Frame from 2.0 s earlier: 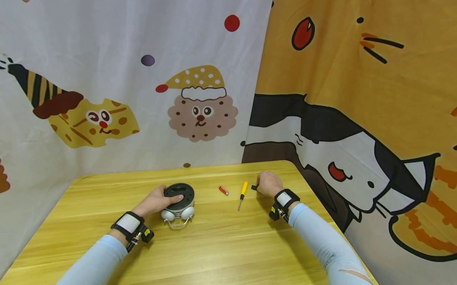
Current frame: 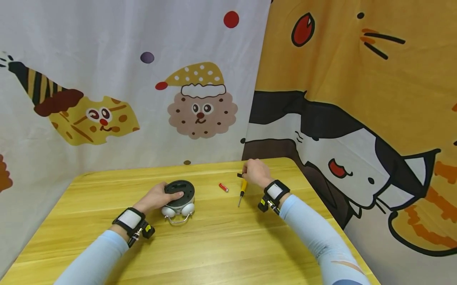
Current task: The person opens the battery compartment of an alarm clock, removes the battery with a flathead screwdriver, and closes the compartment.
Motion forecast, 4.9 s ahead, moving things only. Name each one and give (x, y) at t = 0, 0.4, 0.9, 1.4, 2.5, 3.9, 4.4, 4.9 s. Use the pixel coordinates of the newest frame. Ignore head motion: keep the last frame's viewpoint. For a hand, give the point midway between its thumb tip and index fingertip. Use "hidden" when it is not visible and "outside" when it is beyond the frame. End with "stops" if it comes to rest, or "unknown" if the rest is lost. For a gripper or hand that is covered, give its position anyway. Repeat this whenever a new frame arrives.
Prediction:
small black battery cover: (240, 175) (232, 176) (223, 178) (216, 180) (193, 179) (177, 185) stops
right hand: (246, 176) (238, 177) (229, 179) (222, 180) (197, 178) (180, 184) stops

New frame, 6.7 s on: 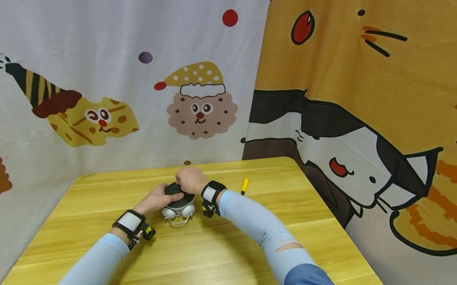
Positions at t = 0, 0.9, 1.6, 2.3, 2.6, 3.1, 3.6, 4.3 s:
left hand: (178, 195) (178, 195) (178, 195) (178, 191) (180, 190) (178, 209) (174, 208) (173, 208)
right hand: (180, 184) (180, 187) (180, 190) (186, 194) (190, 201) (193, 206) stops

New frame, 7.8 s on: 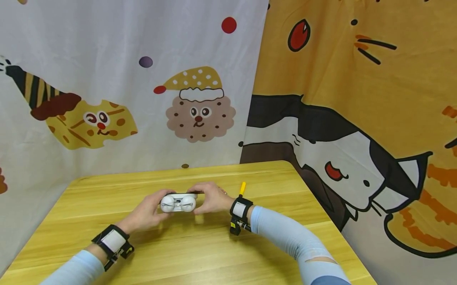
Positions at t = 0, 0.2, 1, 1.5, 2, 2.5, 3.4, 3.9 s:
white twin-bell alarm clock: (179, 203) (179, 201) (180, 200) (182, 201) (185, 203) (188, 204) (192, 206) (194, 206)
left hand: (176, 205) (176, 204) (176, 198) (178, 198) (181, 198) (185, 198) (187, 200) (188, 200)
right hand: (191, 204) (191, 203) (192, 200) (193, 198) (195, 197) (198, 195) (200, 200) (203, 202)

